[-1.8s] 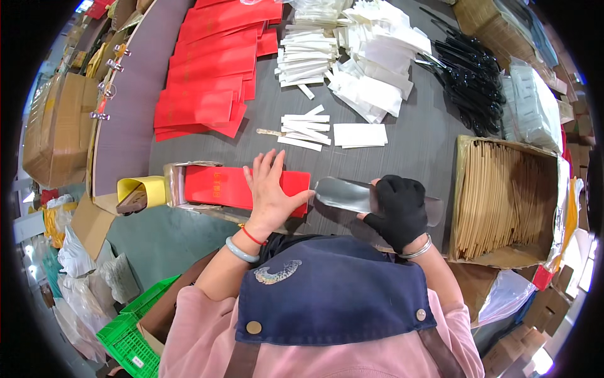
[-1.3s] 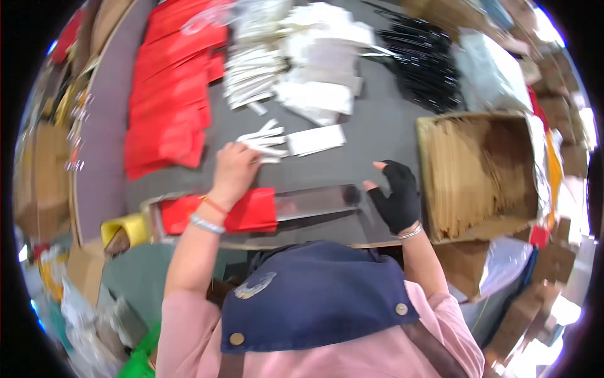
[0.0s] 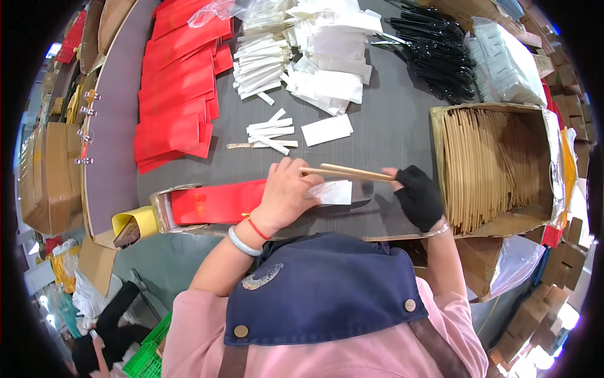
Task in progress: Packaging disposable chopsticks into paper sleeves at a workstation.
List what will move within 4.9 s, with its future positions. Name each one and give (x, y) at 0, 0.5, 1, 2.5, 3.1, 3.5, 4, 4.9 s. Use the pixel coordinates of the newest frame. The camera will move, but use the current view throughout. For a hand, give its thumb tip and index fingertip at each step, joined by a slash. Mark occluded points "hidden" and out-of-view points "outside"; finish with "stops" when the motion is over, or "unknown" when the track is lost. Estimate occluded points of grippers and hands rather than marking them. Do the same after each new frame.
metal guide strip: (357, 192) (357, 192) (323, 188) (314, 194) (314, 194) (314, 194) (314, 194) (360, 179)
red paper sleeve: (229, 202) (237, 203) (239, 199) (167, 136) (167, 136) (167, 136) (167, 136) hidden
red paper sleeve: hidden hidden hidden (221, 203) (221, 203) (221, 203) (225, 203) (165, 137)
pair of wooden chopsticks: (349, 173) (323, 188) hidden hidden hidden hidden hidden hidden
pair of wooden chopsticks: hidden hidden hidden hidden hidden (498, 152) (334, 193) hidden
folded white napkin: (329, 193) (317, 192) hidden hidden hidden hidden hidden hidden
folded white napkin: (327, 130) (327, 130) (327, 130) (327, 130) (331, 130) (332, 137) (317, 195) hidden
white wrapped toothpick: hidden hidden hidden hidden (322, 126) (330, 136) (302, 194) hidden
left hand: (311, 201)/(312, 184) (305, 214)/(304, 175) (308, 208)/(321, 185) (276, 167)/(268, 141) (318, 139)/(315, 128) (322, 151)/(314, 139) (286, 217)/(282, 182) (221, 156)/(223, 135)
right hand: (398, 181)/(392, 170) (358, 186)/(353, 175) (331, 204)/(334, 168) (321, 199)/(322, 165) (482, 188)/(488, 186) (499, 195)/(504, 190) (378, 196)/(368, 183) (351, 198)/(364, 165)

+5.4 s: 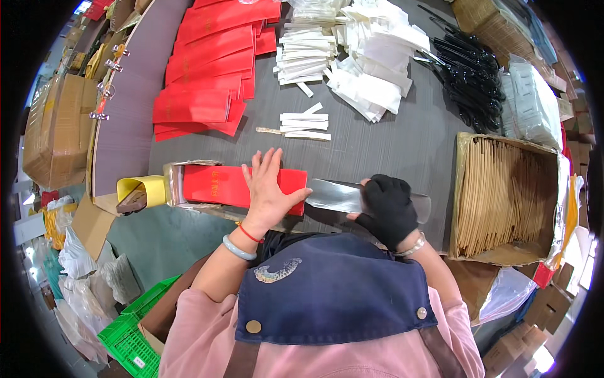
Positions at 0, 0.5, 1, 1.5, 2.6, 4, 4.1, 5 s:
metal guide strip: (363, 199) (340, 194) (340, 194) (340, 194) (340, 194) (373, 196) (373, 199) (338, 193)
red paper sleeve: (244, 186) (246, 185) (246, 185) (246, 185) (249, 186) (195, 131) stops
stack of white napkins: (365, 93) (359, 87) (362, 133) stops
white wrapped toothpick: hidden hidden (298, 121) (374, 141) (335, 198) hidden hidden hidden
left hand: (305, 191)/(277, 151) (304, 141)/(305, 128) (294, 139)/(293, 132) (365, 143)/(367, 133) (303, 208)/(307, 175) (306, 192)/(280, 153) (306, 192)/(280, 153) (288, 138)/(286, 134)
right hand: (351, 216)/(364, 184) (359, 113)/(371, 81) (378, 169)/(394, 132) (485, 222)/(491, 219) (405, 206)/(402, 196) (366, 213)/(377, 180) (364, 215)/(374, 182) (426, 181)/(441, 164)

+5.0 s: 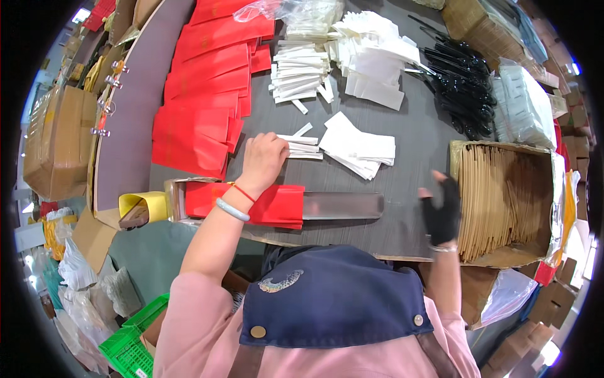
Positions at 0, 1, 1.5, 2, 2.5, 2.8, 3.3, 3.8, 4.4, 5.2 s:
metal guide strip: (335, 205) (335, 205) (335, 205) (335, 205) (347, 201) (375, 198) (363, 211) (365, 208) (324, 204) (338, 205)
red paper sleeve: (245, 204) (245, 204) (245, 204) (256, 202) (256, 197) (193, 129) stops
pair of wooden chopsticks: hidden (519, 191) (379, 188) (346, 203) hidden hidden hidden hidden hidden hidden
white wrapped toothpick: (298, 140) (368, 142) (333, 203) hidden hidden hidden hidden hidden hidden hidden
left hand: (285, 153)/(283, 149) (358, 152)/(358, 138) (326, 211)/(321, 203) (320, 223)/(326, 186) (313, 207)/(323, 202) (286, 193)/(274, 158) (303, 205)/(275, 166) (302, 205)/(274, 166) (304, 204)/(280, 165) (304, 127)/(302, 127)
right hand: (422, 191)/(436, 173) (500, 230)/(500, 229) (417, 209)/(413, 198) (381, 204)/(378, 195) (356, 218)/(367, 185) (376, 216)/(390, 187) (361, 230)/(371, 197) (360, 228)/(369, 194) (328, 222)/(335, 191) (484, 216)/(487, 215)

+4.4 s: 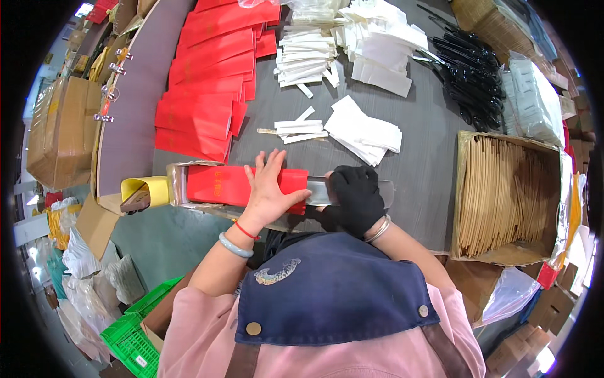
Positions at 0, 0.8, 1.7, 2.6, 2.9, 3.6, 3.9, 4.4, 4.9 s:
metal guide strip: (326, 192) (340, 193) (340, 193) (340, 193) (340, 193) (347, 186) (375, 191) (327, 196) (343, 196)
red paper sleeve: (246, 186) (249, 188) (249, 188) (249, 188) (249, 189) (247, 177) (192, 113) stops
pair of wooden chopsticks: hidden hidden (468, 178) (365, 172) (347, 194) hidden hidden hidden hidden
white wrapped toothpick: hidden (317, 114) (345, 135) (343, 197) hidden hidden hidden hidden hidden
left hand: (305, 192)/(281, 152) (304, 114)/(303, 114) (329, 136)/(329, 131) (330, 195)/(330, 189) (304, 211)/(307, 177) (300, 195)/(313, 187) (292, 183)/(272, 145) (305, 190)/(277, 150) (285, 138)/(284, 134)
right hand: (329, 211)/(337, 178) (488, 208)/(490, 208) (444, 189)/(442, 183) (401, 194)/(398, 182) (388, 203)/(383, 193) (356, 210)/(366, 176) (371, 208)/(384, 176) (323, 215)/(331, 180) (483, 203)/(491, 200)

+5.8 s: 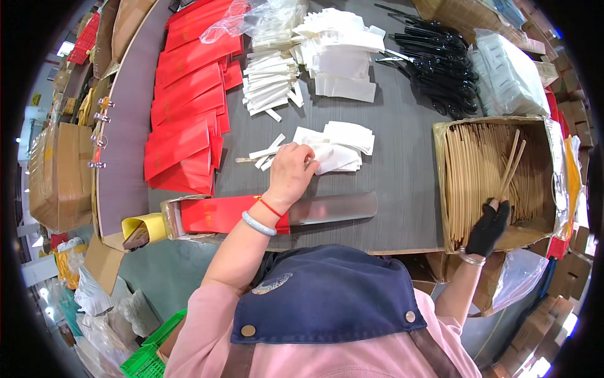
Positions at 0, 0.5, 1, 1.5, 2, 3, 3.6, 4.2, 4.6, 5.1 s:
metal guide strip: (327, 208) (327, 208) (327, 208) (336, 202) (358, 203) (328, 207) (328, 207) (328, 207) (328, 207) (360, 186)
red paper sleeve: (234, 214) (234, 214) (246, 214) (246, 213) (177, 181) stops
red paper sleeve: hidden hidden hidden hidden (234, 215) (234, 214) (234, 214) (237, 214) (251, 212) (174, 154)
pair of wooden chopsticks: (511, 167) (346, 193) (334, 204) hidden hidden hidden hidden hidden hidden hidden
pair of wooden chopsticks: hidden hidden hidden hidden hidden hidden (502, 163) (341, 207) (326, 204) hidden
folded white napkin: hidden hidden hidden hidden hidden hidden (338, 164) (324, 207) hidden hidden
white wrapped toothpick: (320, 158) (320, 204) hidden hidden hidden hidden hidden hidden hidden hidden
white wrapped toothpick: hidden hidden hidden hidden hidden (323, 150) (333, 166) (312, 209) hidden hidden
left hand: (315, 165)/(309, 159) (308, 215)/(309, 197) (307, 227)/(309, 191) (302, 217)/(314, 205) (293, 212)/(263, 178) (313, 160)/(309, 151) (319, 176)/(313, 172) (293, 229)/(290, 196) (312, 221)/(315, 187) (238, 176)/(245, 161)
right hand: (495, 201)/(491, 201) (380, 200)/(373, 190) (364, 201)/(361, 194) (343, 220)/(346, 186) (354, 222)/(363, 189) (483, 202)/(489, 201) (499, 203)/(501, 201) (378, 209)/(372, 198) (331, 209)/(330, 193) (359, 207)/(371, 174)

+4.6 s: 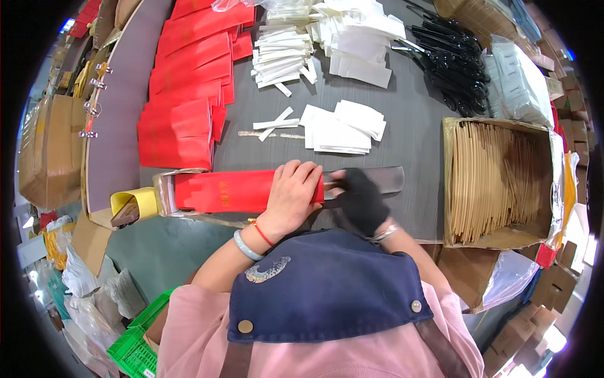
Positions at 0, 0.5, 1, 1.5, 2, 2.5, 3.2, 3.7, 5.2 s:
metal guide strip: (370, 180) (366, 170) (347, 195) (338, 191) (338, 191) (338, 191) (338, 191) (338, 191) (321, 194)
red paper sleeve: (249, 191) (171, 125) (171, 125) (171, 125) (171, 125) (171, 125) (171, 125) (171, 125) hidden
red paper sleeve: hidden (233, 192) (232, 193) (233, 192) (233, 192) (233, 192) (233, 192) (237, 193) (172, 153)
pair of wooden chopsticks: hidden hidden hidden hidden hidden hidden (505, 169) (347, 194) hidden
folded white napkin: hidden hidden hidden hidden hidden (338, 138) (349, 176) (322, 194) hidden
white wrapped toothpick: hidden hidden hidden (280, 125) (321, 134) (337, 136) (341, 165) (317, 186) hidden
left hand: (313, 203)/(320, 168) (239, 151)/(249, 135) (293, 191)/(262, 155) (263, 128)/(261, 117) (308, 144)/(306, 137) (324, 143)/(325, 133) (325, 178)/(319, 170) (297, 211)/(300, 179) (293, 192)/(265, 154)
right hand: (334, 192)/(334, 176) (364, 192)/(379, 159) (342, 214)/(349, 179) (399, 172)/(408, 150) (480, 201)/(486, 197) (481, 198)/(487, 195) (503, 204)/(506, 195) (359, 201)/(354, 189) (318, 213)/(324, 178)

